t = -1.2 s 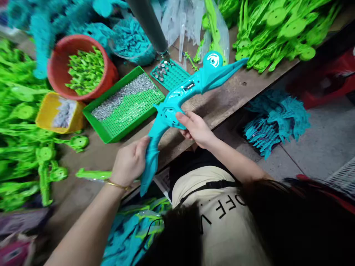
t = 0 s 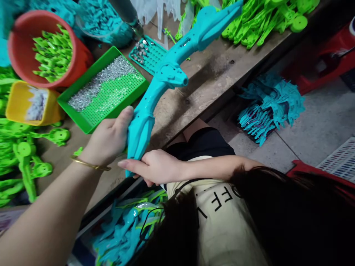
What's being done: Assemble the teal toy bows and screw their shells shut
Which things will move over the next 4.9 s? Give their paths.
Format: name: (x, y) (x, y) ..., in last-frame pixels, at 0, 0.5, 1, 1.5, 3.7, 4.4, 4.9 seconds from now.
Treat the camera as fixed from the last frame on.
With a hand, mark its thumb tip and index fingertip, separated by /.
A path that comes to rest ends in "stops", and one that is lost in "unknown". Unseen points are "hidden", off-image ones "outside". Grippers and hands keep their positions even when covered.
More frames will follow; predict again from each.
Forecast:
teal toy bow with green limbs: (168, 75) (174, 78) (158, 125) (160, 128) (163, 136) (159, 134) (160, 134)
small teal battery cover: hidden hidden hidden hidden (161, 53) (164, 90) (165, 111)
left hand: (126, 109)/(124, 134) (138, 124)/(131, 145) (109, 159)/(118, 164) (111, 150)/(116, 159) (109, 154)/(109, 160) (100, 153)/(102, 158) (93, 155)/(96, 159)
right hand: (108, 165)/(147, 184) (124, 179)/(146, 186) (165, 84)/(185, 90) (171, 91)/(183, 92) (150, 44)/(154, 38) (158, 113)/(159, 115) (160, 115)/(159, 114)

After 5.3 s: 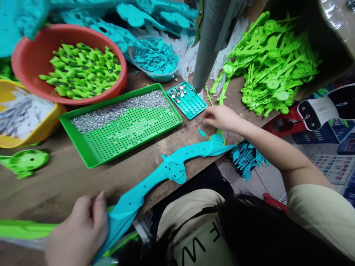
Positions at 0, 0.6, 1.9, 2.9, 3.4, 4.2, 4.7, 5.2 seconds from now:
teal toy bow with green limbs: (174, 167) (193, 160) (200, 161) (180, 171) (171, 175) (168, 167) (164, 171) (160, 170)
gray electric screwdriver: (212, 41) (212, 41) (131, 55) outside (27, 141) (89, 123) (62, 161) hidden
left hand: (104, 195)/(100, 203) (133, 178)/(127, 173) (100, 174)/(87, 164) (88, 179)/(96, 171) (86, 180)/(94, 174) (94, 199)/(76, 176) (98, 194)/(95, 183) (98, 193)/(93, 183)
right hand: (204, 122)/(204, 120) (190, 96)/(186, 98) (47, 87)/(79, 73) unknown

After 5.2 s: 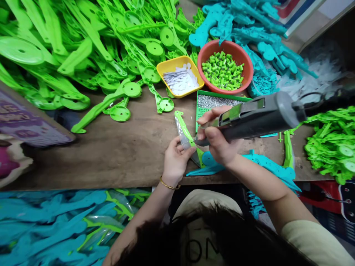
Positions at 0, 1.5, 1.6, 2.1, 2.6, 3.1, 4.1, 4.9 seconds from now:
teal toy bow with green limbs: (245, 159) (237, 159) (237, 159) (248, 159) (245, 159) (235, 154) (235, 154) (262, 159)
gray electric screwdriver: hidden (256, 108) (260, 108) (249, 119) (231, 122) (256, 109) (256, 109) (308, 126)
left hand: (199, 147)/(187, 138) (198, 147)/(187, 138) (198, 147)/(187, 138) (199, 147)/(189, 139) (198, 147)/(188, 138) (204, 155)/(188, 137) stops

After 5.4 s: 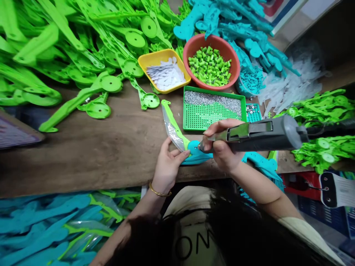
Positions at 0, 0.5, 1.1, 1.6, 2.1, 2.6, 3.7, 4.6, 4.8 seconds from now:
teal toy bow with green limbs: (245, 157) (242, 157) (226, 151) (225, 150) (228, 151) (240, 162) (225, 149) (237, 167) (238, 162)
gray electric screwdriver: (258, 136) (256, 120) (254, 106) (243, 109) (263, 109) (245, 146) (238, 90) (229, 156) (225, 154)
left hand: (192, 151)/(176, 135) (192, 150)/(176, 135) (191, 150)/(176, 137) (191, 151)/(176, 137) (191, 150)/(177, 138) (187, 149)/(179, 138) (181, 157)/(178, 152) (183, 157)/(173, 150) (181, 157)/(172, 150)

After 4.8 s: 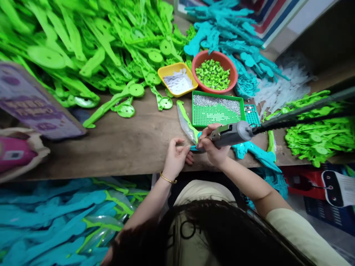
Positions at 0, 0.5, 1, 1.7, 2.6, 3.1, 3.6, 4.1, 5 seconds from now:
teal toy bow with green limbs: (240, 150) (244, 143) (242, 139) (247, 146) (229, 149) (228, 145) (248, 144) (230, 143) (222, 141)
gray electric screwdriver: (229, 135) (241, 95) (238, 95) (254, 123) (249, 101) (270, 117) (252, 121) (254, 100) (260, 118)
left hand: (192, 146)/(183, 143) (191, 146)/(180, 144) (206, 143)/(204, 138) (216, 145)/(212, 136) (213, 148)/(208, 141) (215, 142)/(210, 137) (215, 141)/(210, 137) (219, 142)/(213, 136) (225, 152)/(217, 131)
right hand: (204, 139)/(212, 126) (221, 91)/(223, 93) (221, 91)/(222, 92) (227, 126)/(230, 121) (228, 98)/(224, 100) (243, 120)/(247, 108) (228, 122)/(228, 115) (232, 97)/(229, 98) (232, 120)/(234, 115)

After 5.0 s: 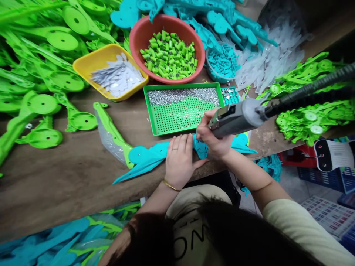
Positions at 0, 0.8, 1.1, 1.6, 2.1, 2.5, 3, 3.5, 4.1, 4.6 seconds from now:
gray electric screwdriver: (236, 120) (229, 98) (283, 122) (258, 103) (244, 92) (235, 98) (278, 98) (252, 127) (238, 93) (284, 92)
left hand: (206, 158)/(192, 134) (208, 158)/(192, 135) (207, 157)/(192, 135) (207, 155)/(192, 134) (206, 155)/(191, 137) (202, 149)/(193, 140) stops
right hand: (196, 130)/(201, 118) (198, 105)/(201, 100) (235, 134)/(242, 107) unknown

